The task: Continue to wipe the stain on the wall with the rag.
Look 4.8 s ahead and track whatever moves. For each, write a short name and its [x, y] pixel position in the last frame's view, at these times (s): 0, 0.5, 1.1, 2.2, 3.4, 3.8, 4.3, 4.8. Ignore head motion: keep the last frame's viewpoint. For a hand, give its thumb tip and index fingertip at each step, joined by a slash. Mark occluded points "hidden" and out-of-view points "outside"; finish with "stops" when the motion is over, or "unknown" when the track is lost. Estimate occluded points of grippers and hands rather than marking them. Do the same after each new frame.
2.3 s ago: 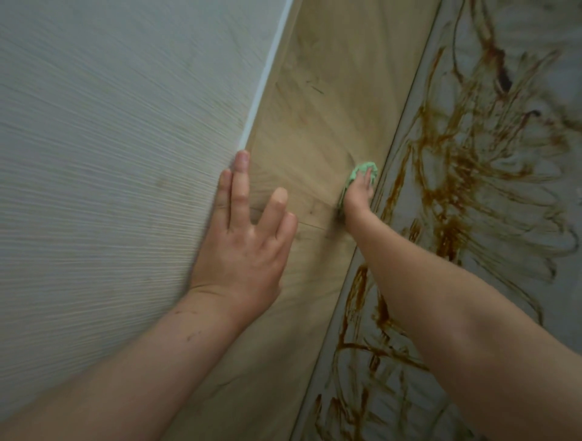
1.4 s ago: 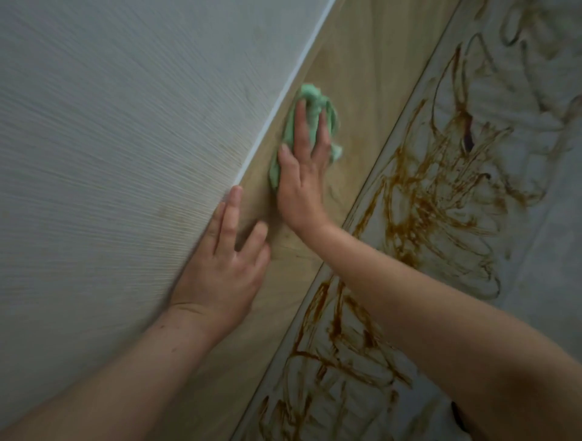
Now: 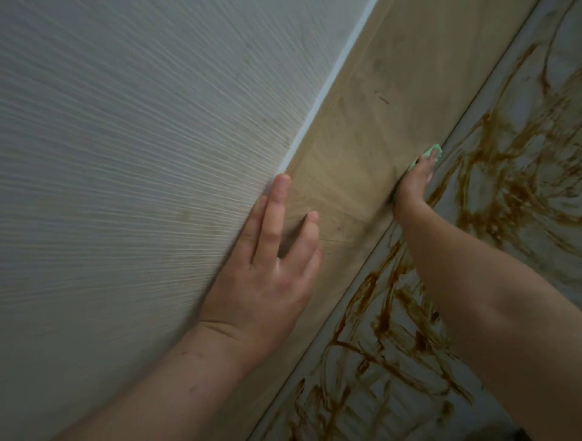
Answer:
green cleaning rag: [424, 159] [355, 240] outside hidden hidden hidden hidden hidden
left hand: [286, 254]/[298, 232] [290, 272]/[299, 236] outside unknown
right hand: [429, 153]/[425, 156] [374, 218]/[353, 223] outside unknown

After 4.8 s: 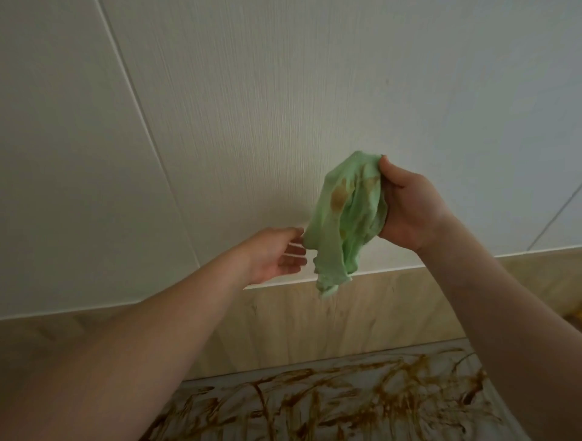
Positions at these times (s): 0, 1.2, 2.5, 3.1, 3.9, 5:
green cleaning rag: [347, 214] [329, 238] [330, 208] [328, 266] [332, 231] [331, 284]
left hand: [303, 232]/[305, 245] [249, 178]/[254, 173] [239, 147]/[247, 148] [280, 226]/[286, 227] [263, 215]/[263, 215] [323, 261]/[332, 262]
right hand: [381, 163]/[345, 177] [415, 183]/[398, 165] [427, 165]/[423, 172] [385, 236]/[390, 204] [392, 225]/[394, 221] [377, 244]/[361, 260]

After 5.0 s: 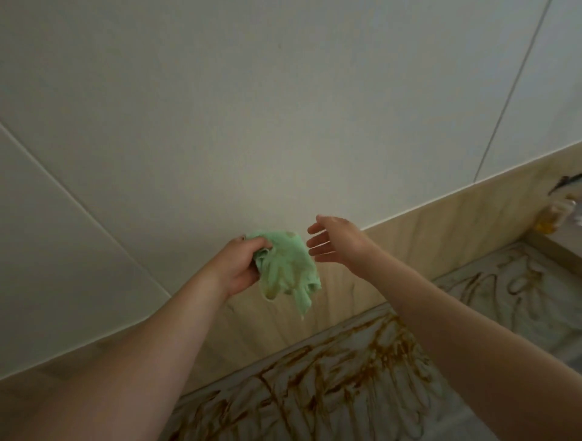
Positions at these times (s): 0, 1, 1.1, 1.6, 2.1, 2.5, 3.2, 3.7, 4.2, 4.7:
green cleaning rag: [286, 266] [368, 246] [350, 268] [338, 283] [320, 280] [323, 297] [345, 318] [367, 309] [397, 262] [396, 248]
left hand: [272, 245]/[282, 244] [321, 258]/[335, 235] [320, 260]/[335, 239] [322, 263]/[338, 241] [321, 263]/[337, 242] [341, 263]/[363, 243] [342, 268]/[364, 243] [344, 264]/[362, 242] [342, 262]/[359, 240] [339, 263]/[359, 241]
right hand: [319, 215]/[309, 234] [366, 244]/[374, 246] [349, 269]/[358, 272] [335, 283]/[344, 287] [312, 278]/[326, 282] [323, 293]/[331, 297] [358, 311]/[342, 307] [376, 306]/[363, 312] [398, 261]/[401, 266] [395, 248]/[406, 248]

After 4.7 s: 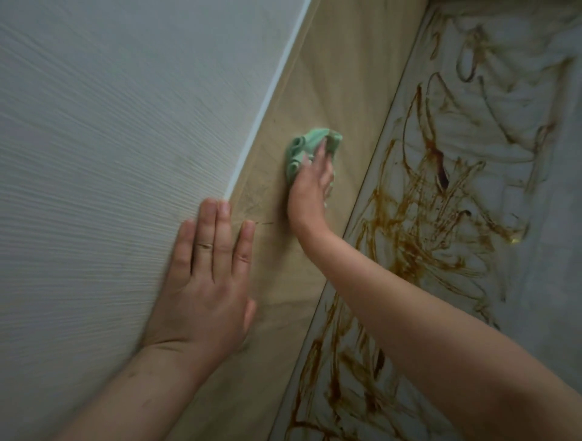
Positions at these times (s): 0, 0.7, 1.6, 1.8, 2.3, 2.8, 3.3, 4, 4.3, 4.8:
green cleaning rag: [311, 153] [291, 180] [316, 42] outside outside outside [335, 185] [371, 129] [351, 198] [360, 163]
left hand: [245, 284]/[238, 215] [244, 289]/[232, 214] [269, 197]/[255, 151] [316, 95]/[306, 48] [335, 26]/outside [340, 30]/outside [334, 42]/outside [341, 42]/outside stops
right hand: [311, 156]/[326, 139] [285, 188]/[308, 157] [315, 38]/[337, 35] outside outside outside [340, 174]/[345, 188] [380, 117]/[370, 137] [359, 187]/[344, 208] [364, 156]/[360, 169]

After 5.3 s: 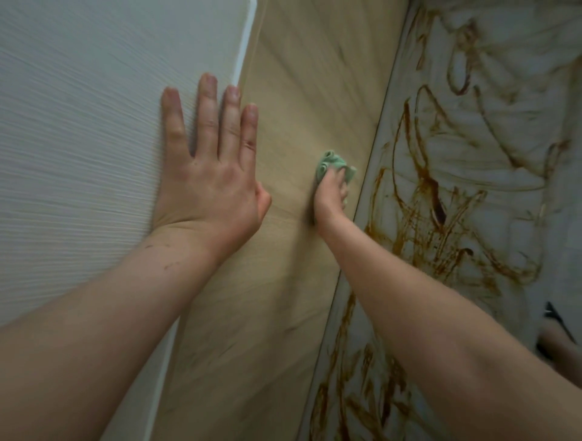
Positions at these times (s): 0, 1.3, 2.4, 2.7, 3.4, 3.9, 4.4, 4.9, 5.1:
green cleaning rag: [333, 169] [304, 73] outside [355, 126] [372, 87] [355, 187] [384, 37] [385, 50] [381, 68]
left hand: [267, 173]/[250, 96] [271, 172]/[248, 82] outside outside outside outside outside outside outside
right hand: [335, 167]/[344, 170] [297, 74]/[317, 52] outside [360, 115]/[364, 128] [378, 74]/[378, 87] [359, 169]/[347, 199] [389, 22]/[385, 49] [392, 37]/[387, 58] [395, 54]/[379, 82]

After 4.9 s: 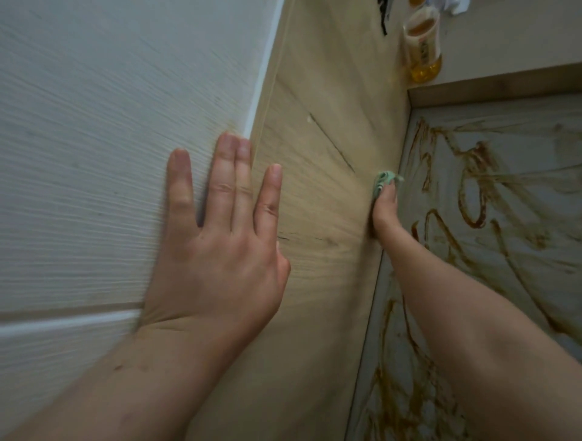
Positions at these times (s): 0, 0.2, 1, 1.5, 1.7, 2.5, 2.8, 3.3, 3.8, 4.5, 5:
green cleaning rag: [385, 185] [383, 183] [369, 119] [320, 162] [327, 74] [357, 53] [371, 180] [400, 144] [441, 98] [347, 33] [397, 50]
left hand: [284, 232]/[274, 152] [281, 230]/[271, 152] [286, 226]/[265, 141] [286, 226]/[268, 141] [286, 227]/[265, 141] [275, 230]/[255, 157] [322, 220]/[278, 159] [417, 116]/[382, 132] [395, 117]/[392, 128] outside/[283, 8] outside
right hand: [391, 181]/[388, 186] [396, 178]/[383, 189] [370, 115]/[378, 129] [302, 187]/[323, 135] [315, 75]/[341, 50] [354, 55]/[362, 63] [383, 141]/[354, 172] [435, 51]/[368, 125] [458, 47]/[407, 102] [315, 72]/[324, 34] [386, 21]/[396, 63]

